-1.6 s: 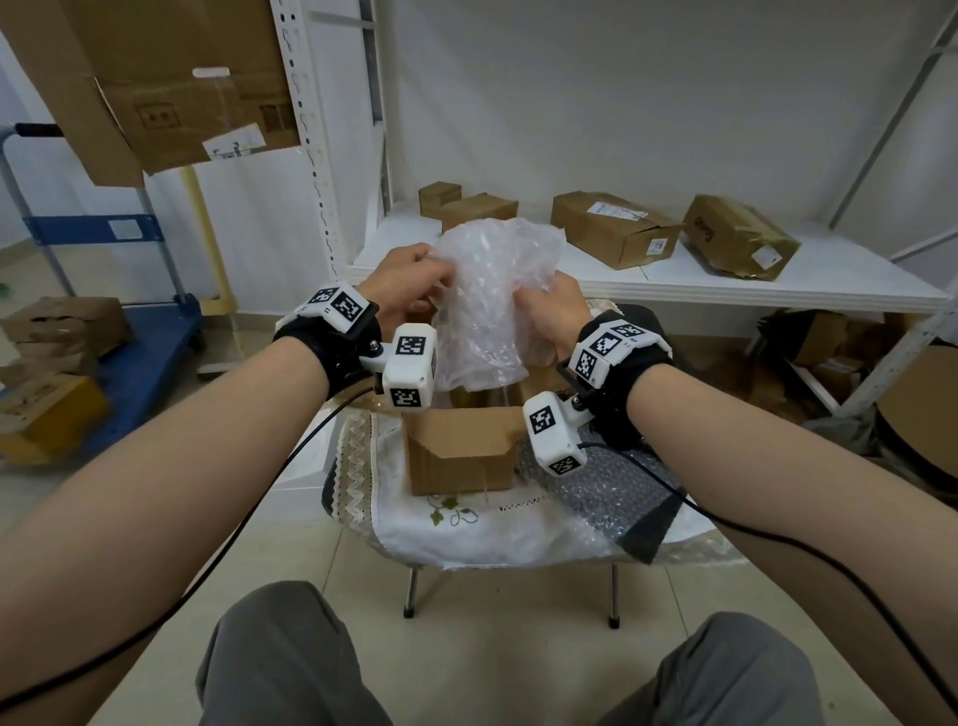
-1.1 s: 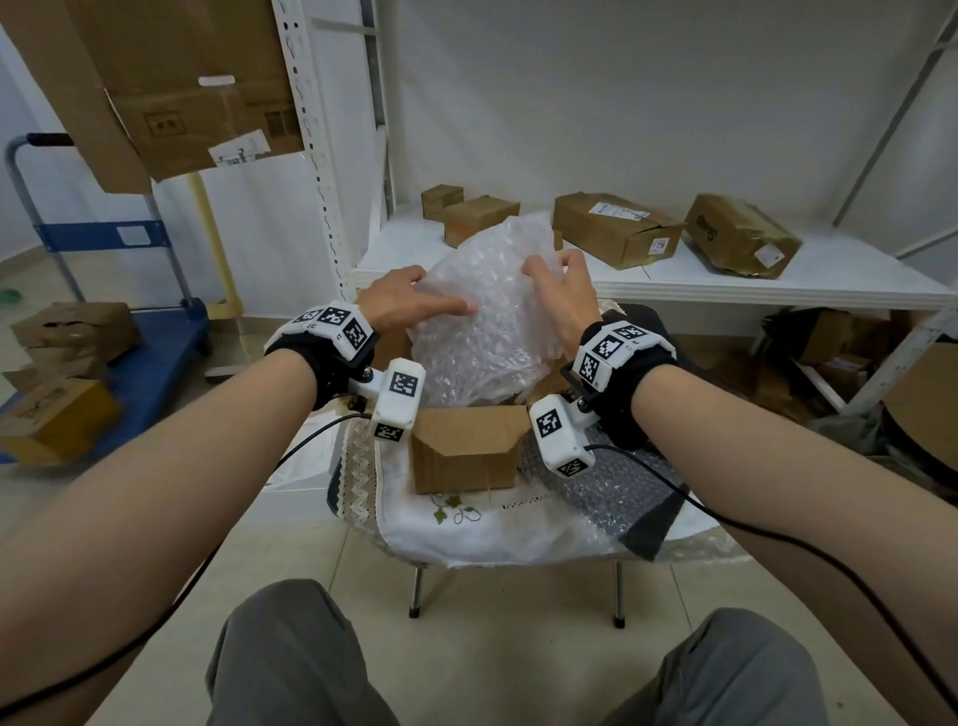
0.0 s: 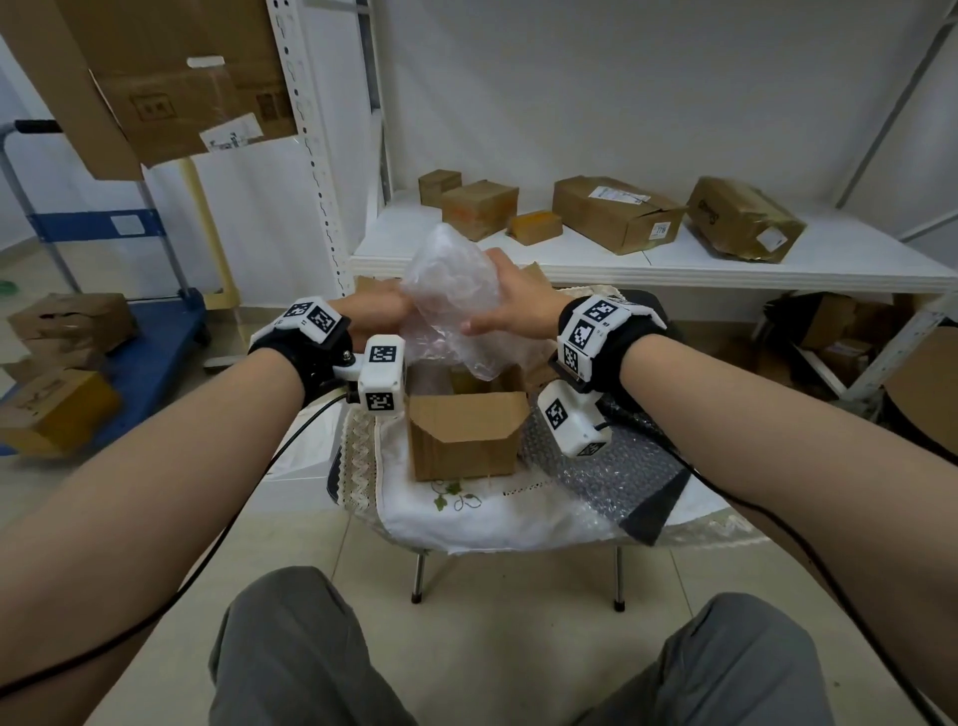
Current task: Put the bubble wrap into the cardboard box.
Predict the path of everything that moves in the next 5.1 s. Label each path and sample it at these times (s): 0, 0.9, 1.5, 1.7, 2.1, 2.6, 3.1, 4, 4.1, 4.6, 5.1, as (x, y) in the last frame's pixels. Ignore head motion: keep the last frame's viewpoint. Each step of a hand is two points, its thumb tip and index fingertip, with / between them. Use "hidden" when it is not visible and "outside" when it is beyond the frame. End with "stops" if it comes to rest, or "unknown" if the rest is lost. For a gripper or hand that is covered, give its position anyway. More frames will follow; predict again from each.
whitish crumpled bubble wrap: (460, 304) (466, 365) (451, 375) (454, 380) (460, 381) (459, 387) (442, 395) (444, 388) (446, 389) (431, 356) (445, 395)
left hand: (445, 309)/(452, 314) (445, 379)/(466, 344) (428, 394)/(441, 344) (415, 402)/(450, 359) (439, 408)/(469, 359) (441, 402)/(462, 397) (429, 398)/(455, 405) (432, 393)/(441, 388) (436, 397)/(444, 390) (474, 402)/(446, 394) (486, 396)/(458, 384)
right hand: (461, 330)/(474, 268) (469, 358)/(471, 345) (484, 395)/(486, 386) (482, 393)/(478, 383) (513, 384)/(495, 399) (493, 384)/(463, 361) (487, 389)/(484, 388) (507, 406)/(495, 407) (499, 401)/(494, 395) (489, 396)/(497, 389) (488, 387)/(495, 387)

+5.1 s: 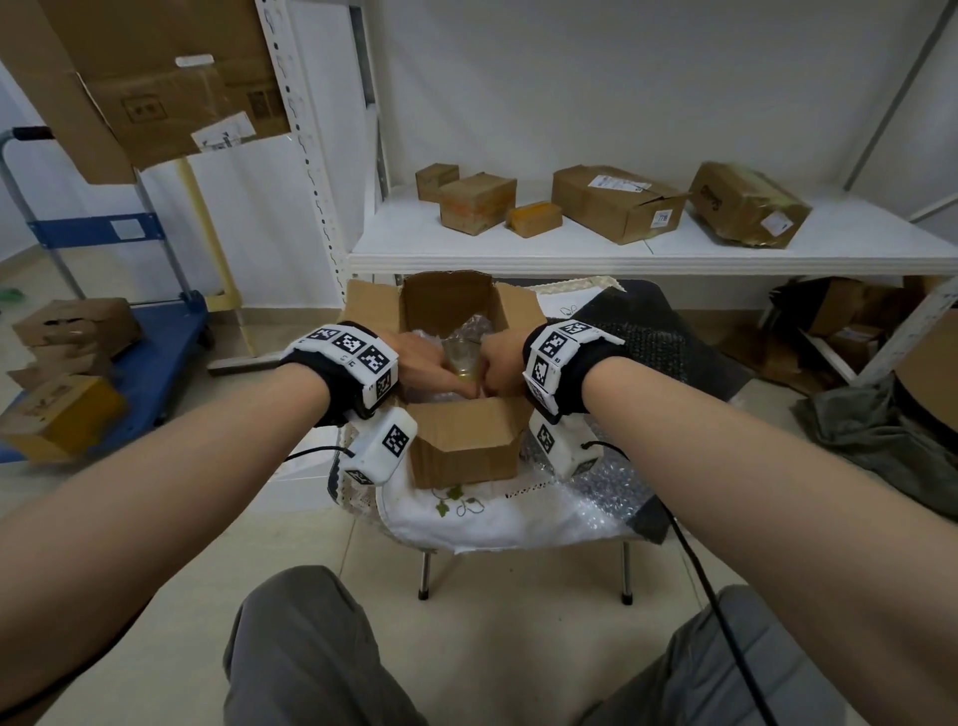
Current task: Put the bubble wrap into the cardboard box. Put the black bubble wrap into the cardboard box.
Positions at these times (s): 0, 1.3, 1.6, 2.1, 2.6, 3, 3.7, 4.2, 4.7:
whitish crumpled bubble wrap: (442, 392) (445, 347) (445, 347) (445, 347) (445, 347) (445, 347) hidden hidden hidden
black bubble wrap: (644, 337) (687, 370) (686, 373) (692, 369) (691, 353) (703, 299) (615, 239) (632, 219) (652, 222)
left hand: (484, 391)/(456, 380) (648, 391)/(629, 385) (649, 395)/(628, 390) (646, 401)/(630, 398) (658, 352)/(640, 368) (649, 261)/(640, 309) (587, 247)/(554, 246) (562, 275)/(569, 254) (552, 272)/(553, 253)
right hand: (487, 383)/(493, 382) (667, 416)/(678, 414) (668, 413)/(685, 408) (668, 405)/(680, 408) (671, 349)/(673, 330) (685, 287)/(683, 249) (674, 246)/(688, 243) (631, 206)/(615, 241) (653, 250)/(633, 274)

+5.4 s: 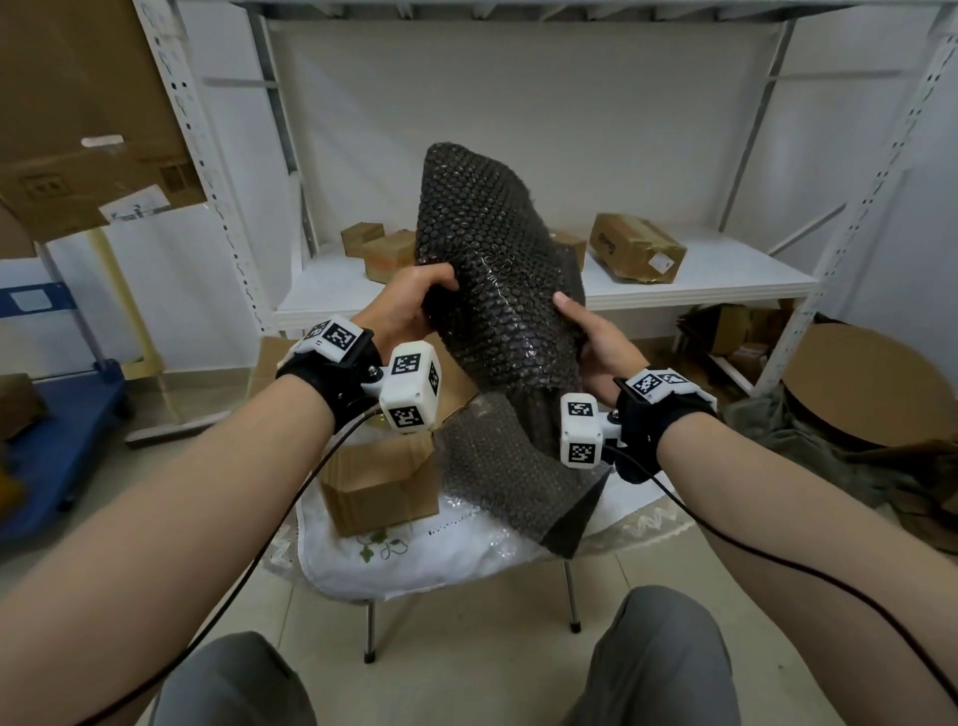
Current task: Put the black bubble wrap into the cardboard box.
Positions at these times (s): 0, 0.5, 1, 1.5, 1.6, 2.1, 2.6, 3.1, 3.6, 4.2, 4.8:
black bubble wrap: (497, 277) (523, 273) (470, 374) (465, 365) (481, 357) (496, 366) (487, 322) (479, 322) (468, 344) (461, 363) (452, 425)
left hand: (463, 287)/(470, 277) (495, 265)/(489, 268) (462, 402)/(454, 326) (473, 327)/(486, 315) (495, 356)/(512, 349) (512, 416)/(520, 364) (434, 294)/(447, 318) (437, 291)/(440, 299) (403, 257)/(420, 287) (433, 284)/(438, 271) (480, 334)/(467, 324)
right hand: (552, 300)/(535, 310) (581, 292)/(575, 297) (501, 345)/(500, 354) (538, 374)/(516, 351) (532, 370)/(519, 357) (544, 366)/(535, 364) (537, 328)/(522, 321) (525, 321)/(519, 327) (535, 312)/(518, 317) (555, 297)/(596, 275) (532, 252)/(542, 268)

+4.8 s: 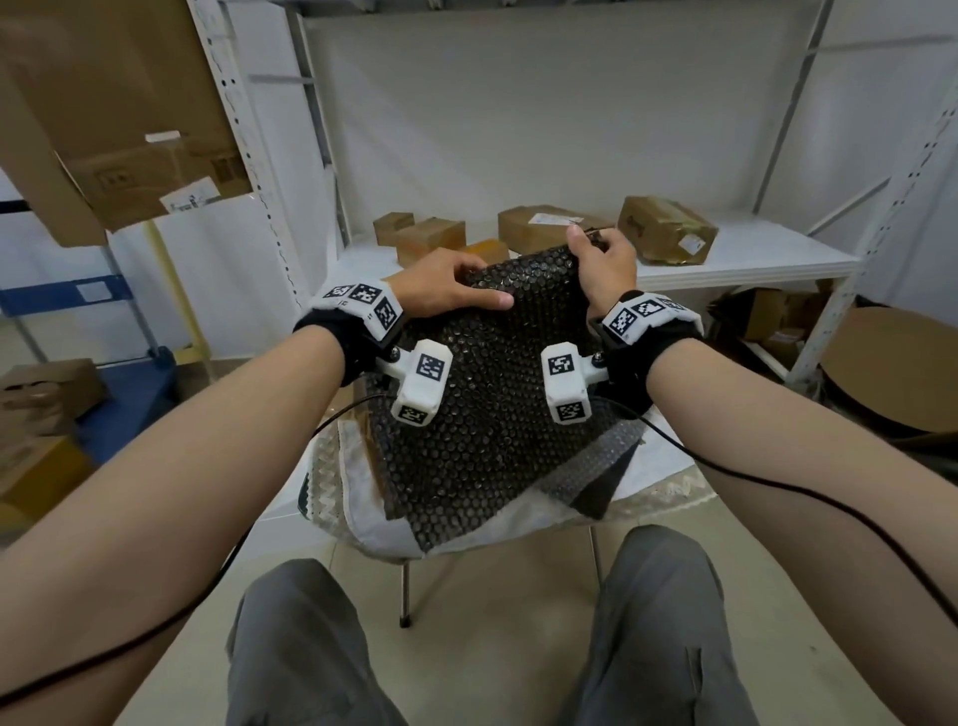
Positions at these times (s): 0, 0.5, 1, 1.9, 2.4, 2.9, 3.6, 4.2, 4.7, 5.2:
black bubble wrap: (486, 389) (506, 300) (494, 296) (454, 280) (438, 281) (434, 317) (431, 340) (442, 348) (429, 343) (461, 286)
open cardboard box: (374, 427) (374, 427) (374, 427) (374, 427) (374, 427) (374, 427) (374, 427) (374, 427) (372, 325) (357, 340)
left hand: (513, 299)/(500, 292) (435, 259)/(437, 268) (412, 284)/(431, 260) (389, 235)/(380, 223) (396, 210)/(362, 212) (406, 232)/(416, 297) (427, 295)/(440, 318) (421, 355)/(429, 352) (391, 331)/(395, 309) (369, 367)/(377, 311)
right hand: (563, 223)/(572, 240) (570, 267)/(580, 306) (569, 303)/(585, 246) (504, 274)/(522, 266) (464, 284)/(466, 271) (428, 266)/(427, 281) (440, 295)/(449, 306) (427, 325)/(437, 319) (434, 334)/(432, 328) (498, 273)/(471, 256)

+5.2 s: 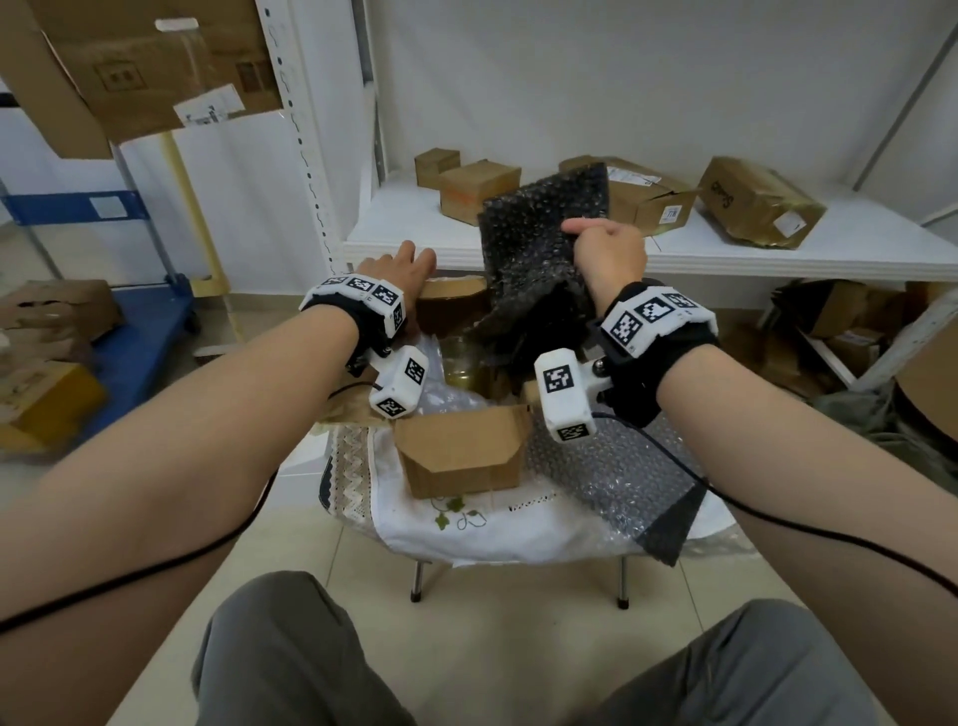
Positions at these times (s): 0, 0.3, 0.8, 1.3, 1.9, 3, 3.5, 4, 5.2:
black bubble wrap: (539, 262) (558, 264) (541, 246) (490, 308) (478, 335) (476, 332) (473, 342) (480, 317) (493, 392)
open cardboard box: (461, 404) (465, 402) (467, 394) (460, 395) (465, 406) (470, 404) (472, 408) (476, 405) (485, 408)
left hand: (410, 344)/(424, 276) (443, 279)/(423, 250) (445, 284)/(438, 246) (445, 241)/(443, 262) (452, 298)/(449, 304) (440, 354)/(448, 315) (443, 359)/(453, 324) (456, 370)/(449, 326) (443, 361)/(437, 330)
right hand: (590, 251)/(557, 224) (612, 267)/(587, 225) (580, 246)/(560, 207) (509, 293)/(508, 267) (490, 318)/(484, 305) (447, 380)/(462, 377) (480, 392)/(500, 386) (477, 386)/(479, 377) (485, 369)/(481, 339)

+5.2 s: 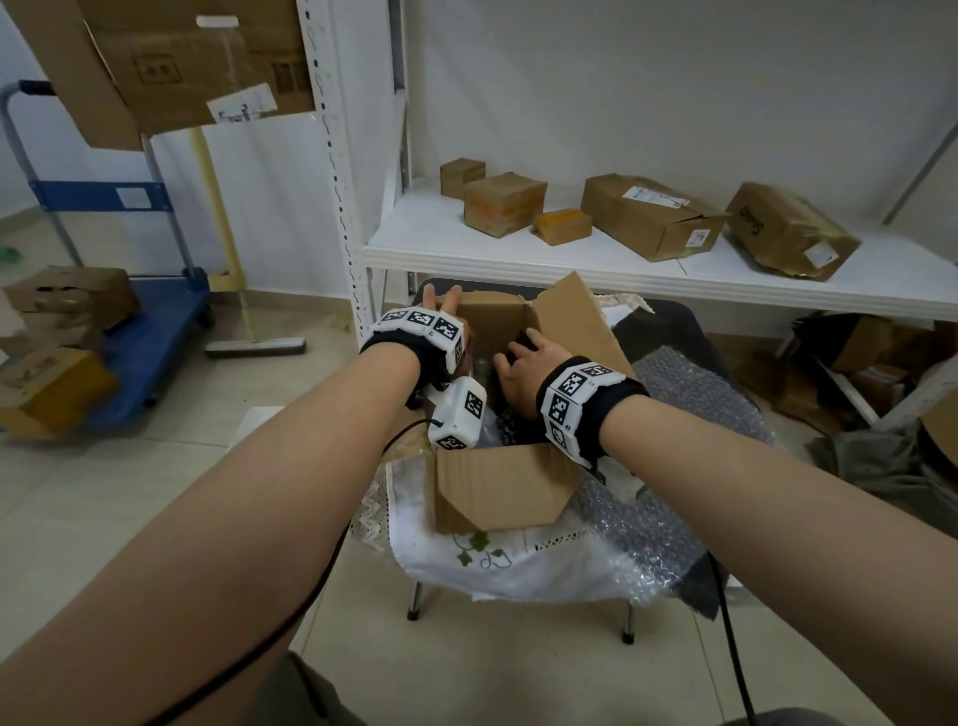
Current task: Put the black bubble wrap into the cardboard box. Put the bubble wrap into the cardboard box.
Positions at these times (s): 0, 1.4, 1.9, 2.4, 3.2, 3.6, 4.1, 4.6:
black bubble wrap: (512, 412) (545, 390) stops
clear bubble wrap sheet: (666, 486) (666, 486) (666, 486) (679, 452) (743, 449) (748, 446) (744, 510) (754, 497)
left hand: (461, 375)/(455, 342) (591, 358)/(569, 343) (737, 457)/(727, 444) (694, 544)/(666, 507) (741, 455)/(728, 446) (666, 426)/(637, 422) (644, 421)/(661, 404) (677, 413)/(654, 400)
right hand: (506, 388)/(503, 356) (606, 314)/(589, 322) (737, 416)/(726, 423) (715, 468)/(718, 472) (755, 452)/(743, 429) (821, 472)/(822, 454) (874, 480)/(900, 437) (874, 444)/(866, 436)

